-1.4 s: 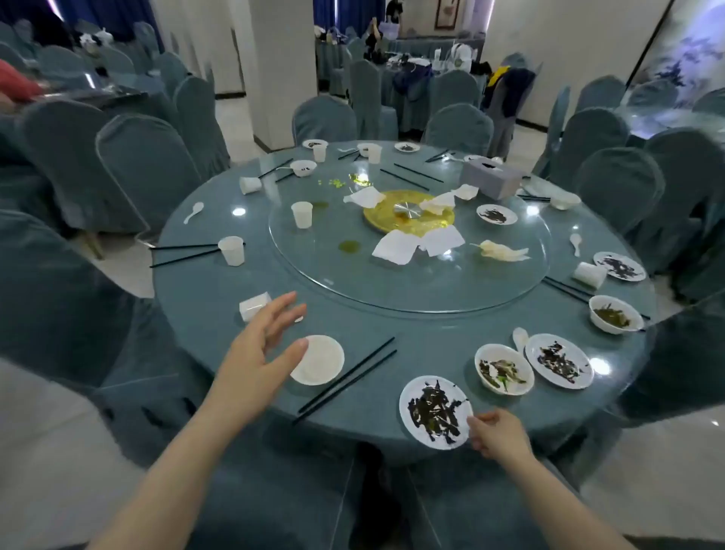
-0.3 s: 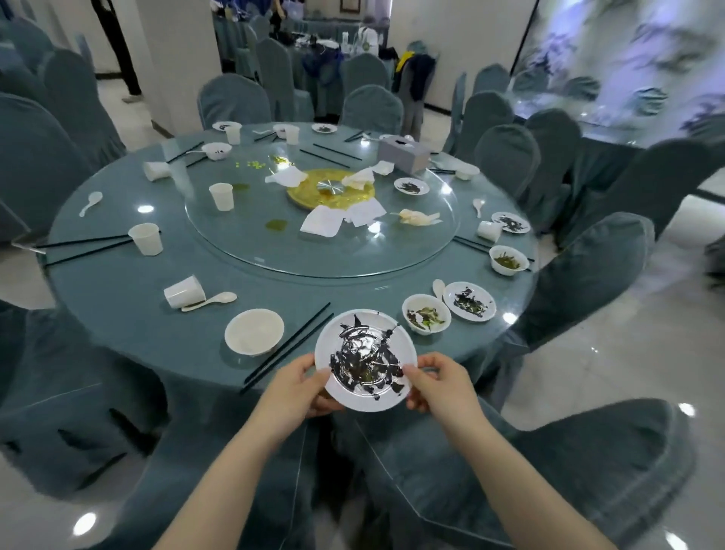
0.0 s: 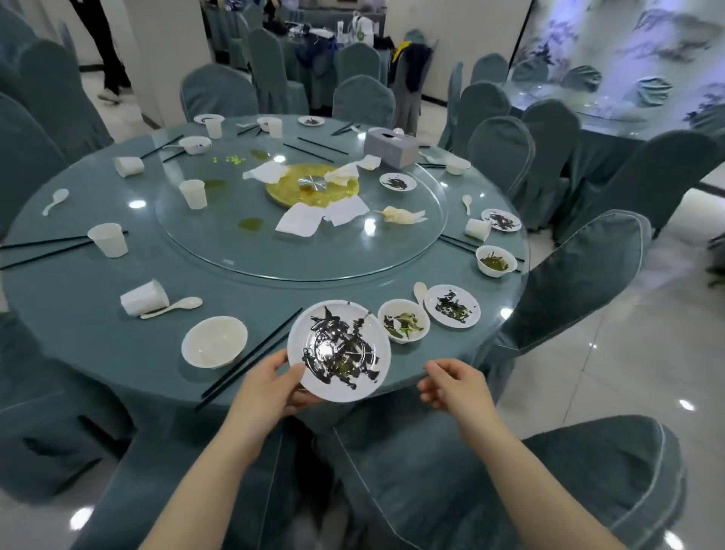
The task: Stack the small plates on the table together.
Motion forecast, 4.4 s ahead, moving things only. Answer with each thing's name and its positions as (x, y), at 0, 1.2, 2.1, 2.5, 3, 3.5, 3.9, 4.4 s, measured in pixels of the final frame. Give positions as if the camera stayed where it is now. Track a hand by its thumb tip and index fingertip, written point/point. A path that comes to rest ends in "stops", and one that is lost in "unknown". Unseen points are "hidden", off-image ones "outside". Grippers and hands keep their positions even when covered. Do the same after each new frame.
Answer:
small white plate with dark scraps: (339, 350) (421, 364) hidden hidden hidden hidden hidden hidden
small white plate with dark and green scraps: (452, 305) (489, 310) (677, 314) (705, 273) (592, 208) (533, 203) (541, 213) (562, 220)
left hand: (305, 366)/(314, 348) (398, 391)/(404, 377) (669, 322)/(675, 321) (698, 285)/(694, 263) (594, 218)/(581, 204) (545, 211)/(531, 201) (551, 221)/(540, 211) (579, 228)/(561, 225)
right hand: (427, 363)/(423, 368) (517, 329)/(519, 331) (719, 317)/(709, 306) outside (646, 206)/(638, 204) (564, 201)/(560, 201) (520, 222)/(524, 221) (529, 220)/(525, 221)

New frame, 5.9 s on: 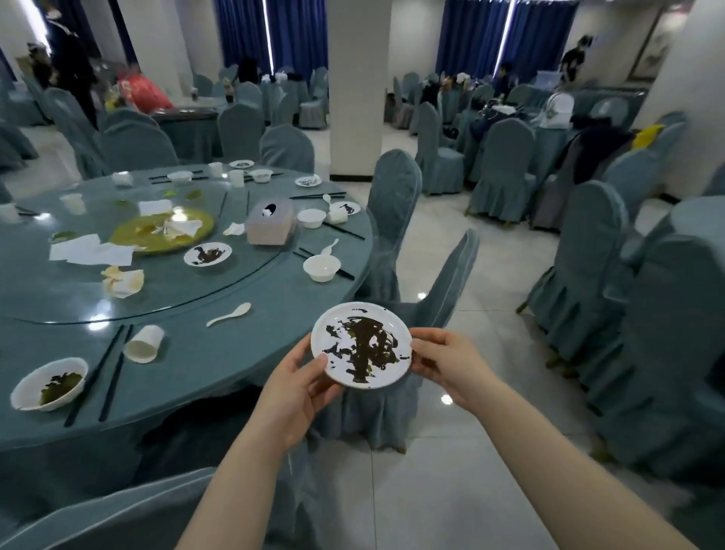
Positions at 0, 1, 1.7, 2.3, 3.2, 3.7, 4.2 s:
small white plate with dark sauce: (361, 345) (480, 217) (436, 204) (379, 195) (378, 197) (410, 185) hidden
small white plate with dark and green smears: (346, 209) (346, 209) (346, 209) (346, 209) (350, 209) (391, 177) (430, 159)
left hand: (329, 360)/(326, 333) (472, 216)/(473, 207) (442, 201)/(436, 196) (389, 191)/(380, 188) (389, 197)/(380, 196) (424, 184)/(414, 182) (439, 158)/(431, 155)
right hand: (410, 344)/(404, 338) (554, 215)/(547, 216) (496, 190)/(492, 192) (414, 188)/(412, 190) (361, 208)/(362, 208) (401, 171)/(400, 173) (432, 152)/(431, 150)

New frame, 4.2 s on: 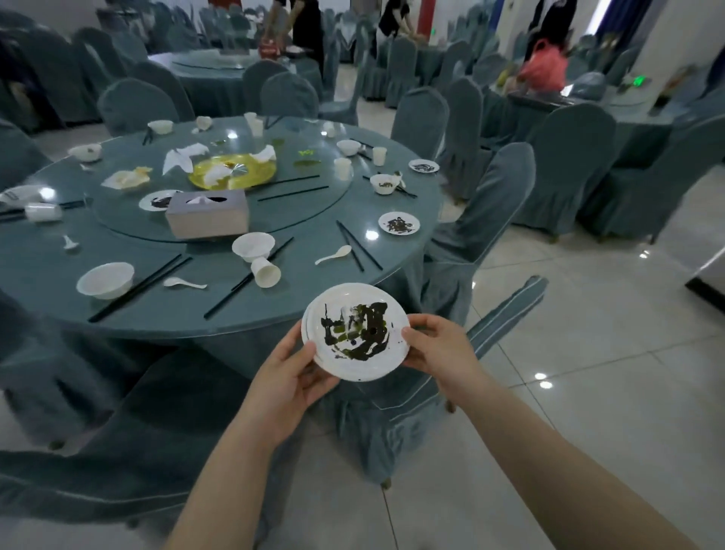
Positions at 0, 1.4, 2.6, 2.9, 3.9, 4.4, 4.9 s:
small white plate with dark and green smears: (358, 331) (444, 210) (434, 238) (474, 229) hidden hidden hidden
small white plate with thick dark sauce: (399, 223) (399, 223) (418, 220) (461, 216) (484, 171) (425, 158) (394, 159)
left hand: (316, 343)/(317, 317) (436, 217)/(431, 205) (442, 248)/(430, 240) (483, 239)/(473, 227) (495, 171)/(484, 165) (431, 157)/(422, 151) (397, 158)/(391, 151)
right hand: (403, 329)/(399, 322) (504, 212)/(500, 212) (440, 218)/(439, 219) (487, 207)/(484, 209) (502, 162)/(497, 157) (452, 159)/(452, 160) (435, 170)/(437, 170)

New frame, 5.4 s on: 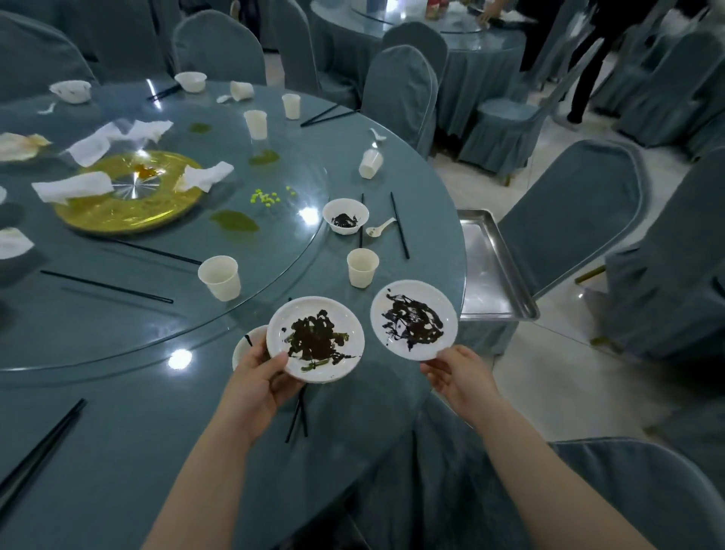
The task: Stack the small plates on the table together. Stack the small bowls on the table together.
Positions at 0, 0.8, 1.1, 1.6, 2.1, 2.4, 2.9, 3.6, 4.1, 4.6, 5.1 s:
small white plate with dark streaks: (413, 320) (282, 486) (231, 483) (184, 429) (198, 428) (187, 417) stops
small white bowl with green sauce: (252, 349) (252, 349) (252, 349) (252, 349) (252, 349) (252, 349) (252, 340) (244, 252) (232, 203) (194, 224) (39, 347)
small white bowl with dark sauce: (346, 215) (346, 215) (346, 215) (346, 215) (346, 215) (346, 215) (346, 215) (346, 215) (347, 212) (274, 185) (16, 301)
left hand: (288, 356)/(288, 331) outside/(223, 500) (171, 541)/(173, 503) (127, 479)/(146, 441) (133, 449)/(140, 431) (119, 453)/(124, 428) (110, 417)/(114, 397) (216, 255)/(221, 254) (208, 201)/(215, 207) (159, 220)/(171, 230) outside
right hand: (433, 355)/(436, 352) (338, 502)/(333, 466) (281, 491)/(271, 462) (225, 443)/(215, 432) (227, 445)/(241, 414) (228, 425)/(248, 401) (268, 363)/(259, 379) (300, 242)/(294, 254) (345, 234)/(335, 228) (290, 201)/(290, 208) (81, 280)/(97, 289)

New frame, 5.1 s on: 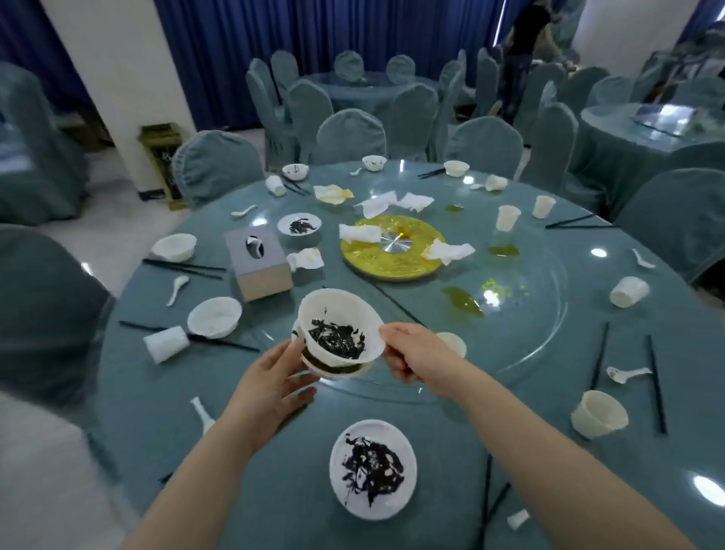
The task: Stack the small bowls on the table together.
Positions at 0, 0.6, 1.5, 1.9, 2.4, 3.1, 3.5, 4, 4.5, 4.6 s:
small white bowl with dark sauce: (340, 327) (56, 513) hidden hidden outside outside (32, 207) (74, 210) (26, 196) (11, 193)
small empty white bowl: (214, 318) (214, 318) (214, 318) (214, 318) (214, 318) (214, 318) (215, 318) (194, 276) (186, 252) (186, 251)
left hand: (302, 342)/(313, 344) outside/(0, 528) unknown
right hand: (380, 329)/(393, 345) (131, 476)/(133, 484) outside outside outside (88, 347)/(85, 349) (201, 337)/(187, 340) (180, 289)/(183, 286) (179, 256)/(187, 263) (177, 258)/(180, 259)

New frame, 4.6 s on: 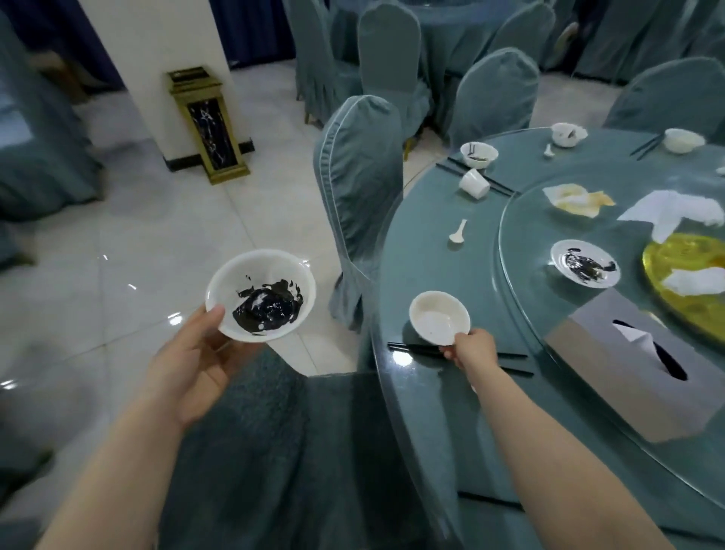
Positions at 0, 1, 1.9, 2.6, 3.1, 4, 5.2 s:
small white bowl with dark sauce: (261, 295) outside hidden hidden hidden hidden hidden
small empty white bowl: (439, 318) outside (125, 149) (290, 31) (393, 16) (486, 40) (563, 65)
small white bowl with green leftovers: (479, 154) (479, 154) (479, 154) (479, 154) (479, 154) (477, 156) (572, 128)
left hand: (222, 308)/(238, 297) outside (78, 138)/(82, 119) (258, 14)/(266, 15) outside/(378, 5) (477, 27)/(479, 30) (555, 53)/(557, 59)
right hand: (461, 344)/(452, 339) outside (139, 147)/(132, 136) (327, 84)/(327, 82) (414, 87)/(414, 86) (462, 143)/(453, 146) (556, 122)/(549, 119)

